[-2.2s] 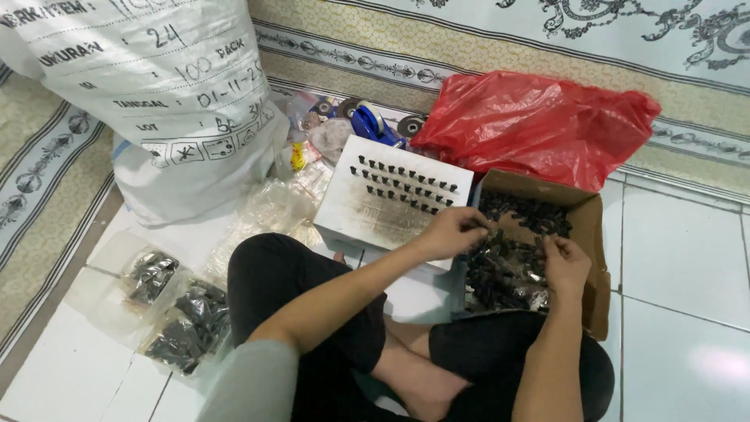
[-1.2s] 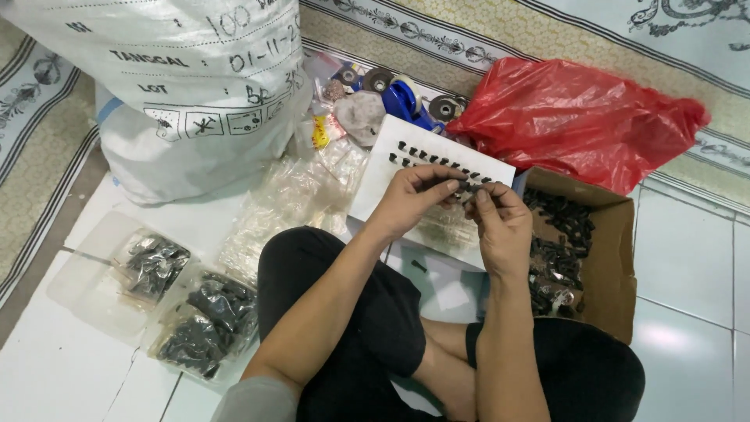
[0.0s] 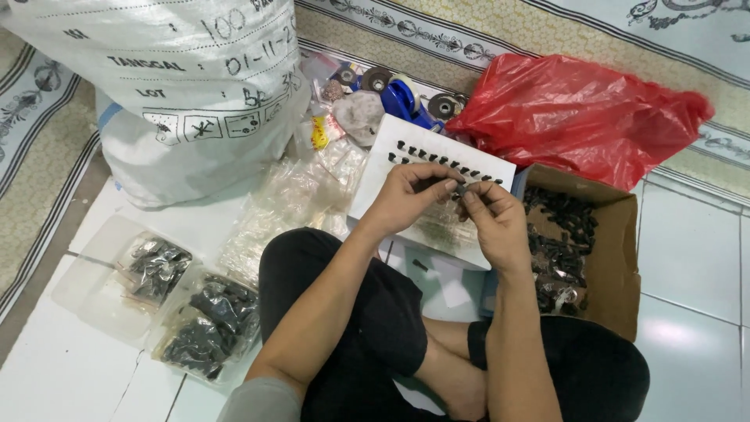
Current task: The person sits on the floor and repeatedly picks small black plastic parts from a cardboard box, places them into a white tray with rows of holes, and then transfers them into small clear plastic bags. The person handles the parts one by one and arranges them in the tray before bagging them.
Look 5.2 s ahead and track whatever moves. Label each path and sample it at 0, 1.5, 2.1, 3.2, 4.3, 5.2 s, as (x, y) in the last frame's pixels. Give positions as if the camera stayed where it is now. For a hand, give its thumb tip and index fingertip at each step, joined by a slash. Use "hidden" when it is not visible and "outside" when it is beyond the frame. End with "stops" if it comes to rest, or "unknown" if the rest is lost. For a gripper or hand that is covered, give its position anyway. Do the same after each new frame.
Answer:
small black plastic part: (458, 186) (376, 155) (381, 163) (395, 174) stops
small black plastic part: (464, 191) (410, 168) (398, 172) (405, 178) stops
left hand: (456, 182)/(461, 174) (375, 156)/(383, 146) (370, 180)/(375, 166) (549, 243)/(551, 254) (535, 250)/(530, 257) (524, 246)/(521, 253)
right hand: (466, 194)/(460, 197) (415, 173)/(415, 166) (402, 177)/(404, 172) (551, 256)/(555, 250) (543, 271)/(541, 268) (536, 269)/(530, 251)

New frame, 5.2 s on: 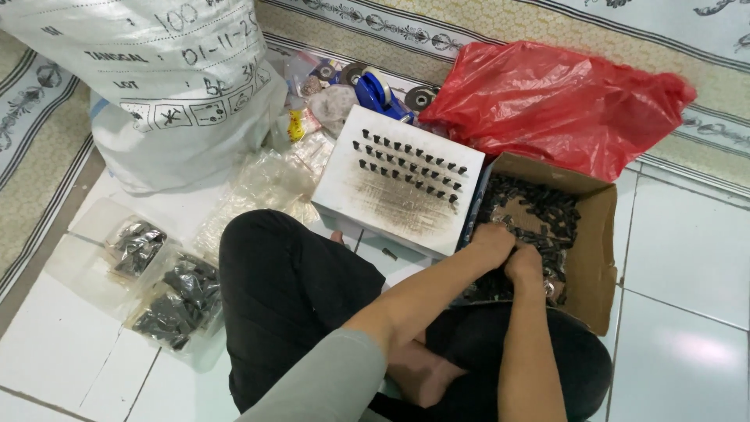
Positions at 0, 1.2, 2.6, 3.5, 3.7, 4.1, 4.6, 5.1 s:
left hand: (503, 239)/(501, 246) (494, 238)/(496, 248) (539, 211)/(540, 210) (546, 234)/(548, 236) (543, 239)/(546, 241) (541, 243)/(545, 247) (541, 245)/(546, 249) (548, 235)/(547, 248)
right hand: (516, 263)/(513, 245) (508, 266)/(506, 254) (564, 262)/(553, 253) (565, 253)/(567, 249) (562, 254)/(564, 250) (556, 250)/(555, 249) (550, 258)/(550, 261) (552, 258)/(557, 262)

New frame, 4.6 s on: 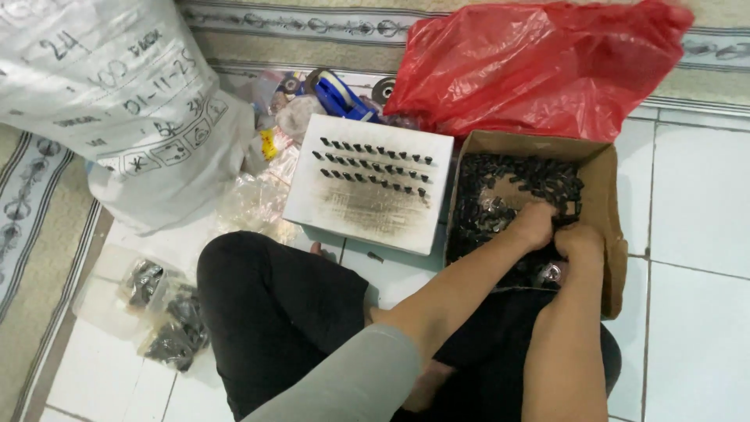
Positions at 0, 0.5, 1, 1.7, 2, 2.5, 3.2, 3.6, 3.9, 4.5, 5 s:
small black plastic part: hidden hidden (469, 192) (305, 167) (295, 164) (295, 162) (296, 158) (277, 143) (273, 144) (263, 135) (239, 134)
small black plastic part: hidden hidden hidden (312, 169) (293, 164) (296, 162) (294, 159) (266, 142) (259, 143) (269, 144) (307, 159)
left hand: (548, 224)/(555, 228) (549, 214)/(553, 227) (470, 197)/(480, 192) (297, 171)/(301, 157) (290, 168)/(292, 155) (290, 164)/(292, 153) (291, 161)/(293, 151) (276, 147)/(277, 136) (272, 145)/(271, 135) (262, 143)/(263, 130) (236, 138)/(236, 127)
right hand: (562, 237)/(566, 239) (562, 237)/(572, 240) (558, 214)/(563, 215) (322, 169)/(322, 171) (298, 166)/(301, 171) (301, 163)/(303, 169) (301, 162)/(299, 164) (274, 144)/(273, 144) (269, 145)/(266, 143) (280, 143)/(280, 136) (313, 168)/(312, 164)

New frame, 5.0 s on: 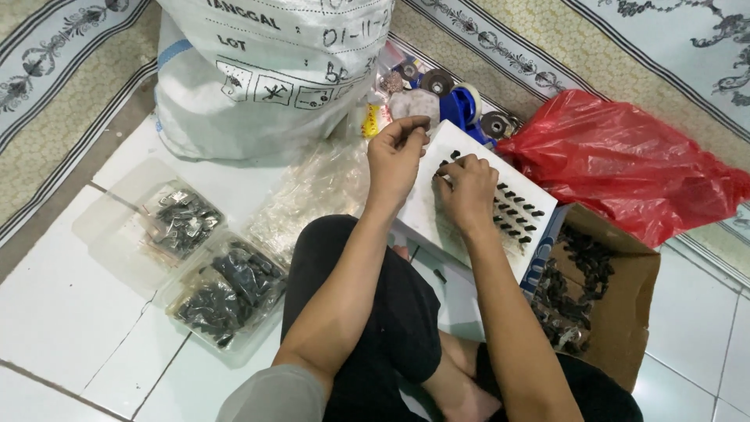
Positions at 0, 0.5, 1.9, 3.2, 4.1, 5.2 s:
small clear plastic bag: hidden hidden (345, 168) outside (525, 347) (562, 283)
left hand: (421, 131)/(427, 120) (427, 132)/(433, 121) (344, 192)/(347, 186) outside (519, 357)/(520, 352) (522, 297)/(529, 283)
right hand: (440, 180)/(441, 176) (439, 183)/(442, 177) (445, 319)/(444, 311) outside (536, 351)/(553, 334) (559, 320)/(607, 288)

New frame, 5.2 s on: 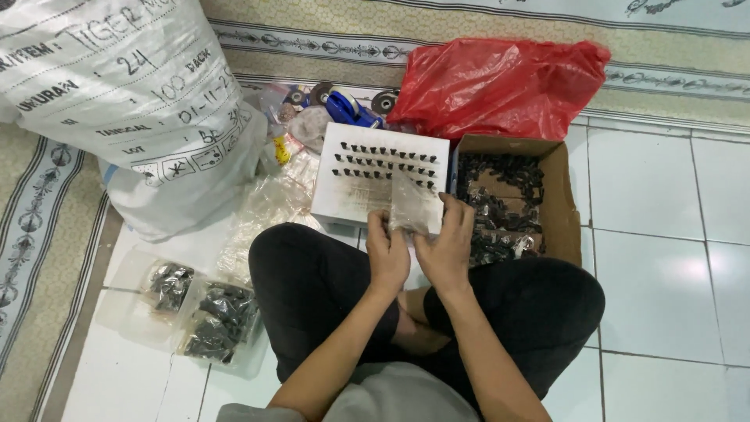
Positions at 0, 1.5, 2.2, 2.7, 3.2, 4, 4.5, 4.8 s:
small clear plastic bag: (414, 205) (411, 231) (400, 223) (400, 220) (400, 217) (398, 203) (397, 209) (391, 204)
small black plastic part: (430, 183) (430, 183) (430, 183) (434, 173) (439, 156) (408, 204) (392, 218) (392, 208)
left hand: (393, 229)/(393, 216) (395, 235)/(393, 220) (394, 229)/(397, 220) (393, 224)/(396, 217) (392, 219)/(394, 213) (397, 216)/(398, 204) (399, 229)/(395, 204) (389, 220)/(384, 199)
right hand: (425, 233)/(442, 194) (425, 227)/(436, 207) (426, 187)/(440, 164) (431, 176)/(432, 170) (437, 160)/(438, 152) (406, 205)/(408, 200) (404, 216)/(408, 205) (432, 170)/(438, 152)

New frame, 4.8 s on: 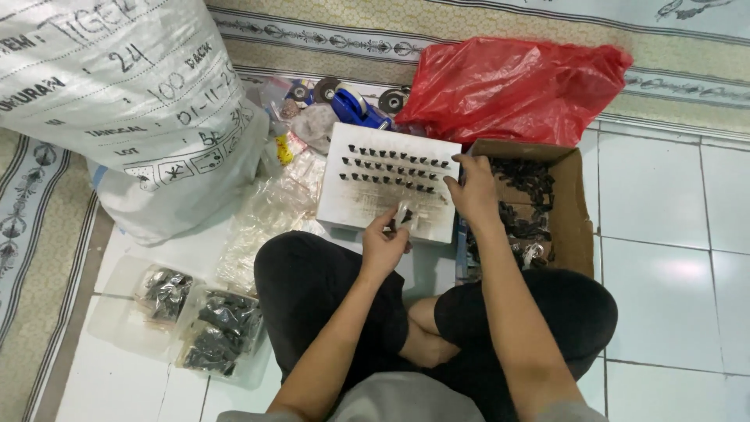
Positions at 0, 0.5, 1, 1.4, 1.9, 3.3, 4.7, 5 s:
small black plastic part: (404, 218) (402, 215) (394, 228) (391, 230) (387, 228) (380, 224) (375, 222) (373, 222)
small black plastic part: (445, 164) (445, 154) (409, 217) (413, 213) (401, 220) (395, 218) (392, 214) (390, 213)
small black plastic part: (435, 162) (435, 162) (435, 162) (435, 162) (435, 162) (435, 162) (413, 159) (423, 156)
left hand: (403, 231)/(396, 208) (400, 228)/(395, 205) (402, 231)/(398, 208) (403, 231)/(401, 209) (392, 220)/(393, 208) (387, 211)/(386, 204) (383, 208)/(381, 202) (382, 206)/(381, 201)
right hand: (448, 179)/(454, 160) (443, 157)/(439, 150) (403, 221)/(405, 215) (414, 219)/(426, 200) (416, 218)/(422, 205) (420, 202)/(431, 168) (416, 165)/(412, 152) (419, 158)/(418, 151)

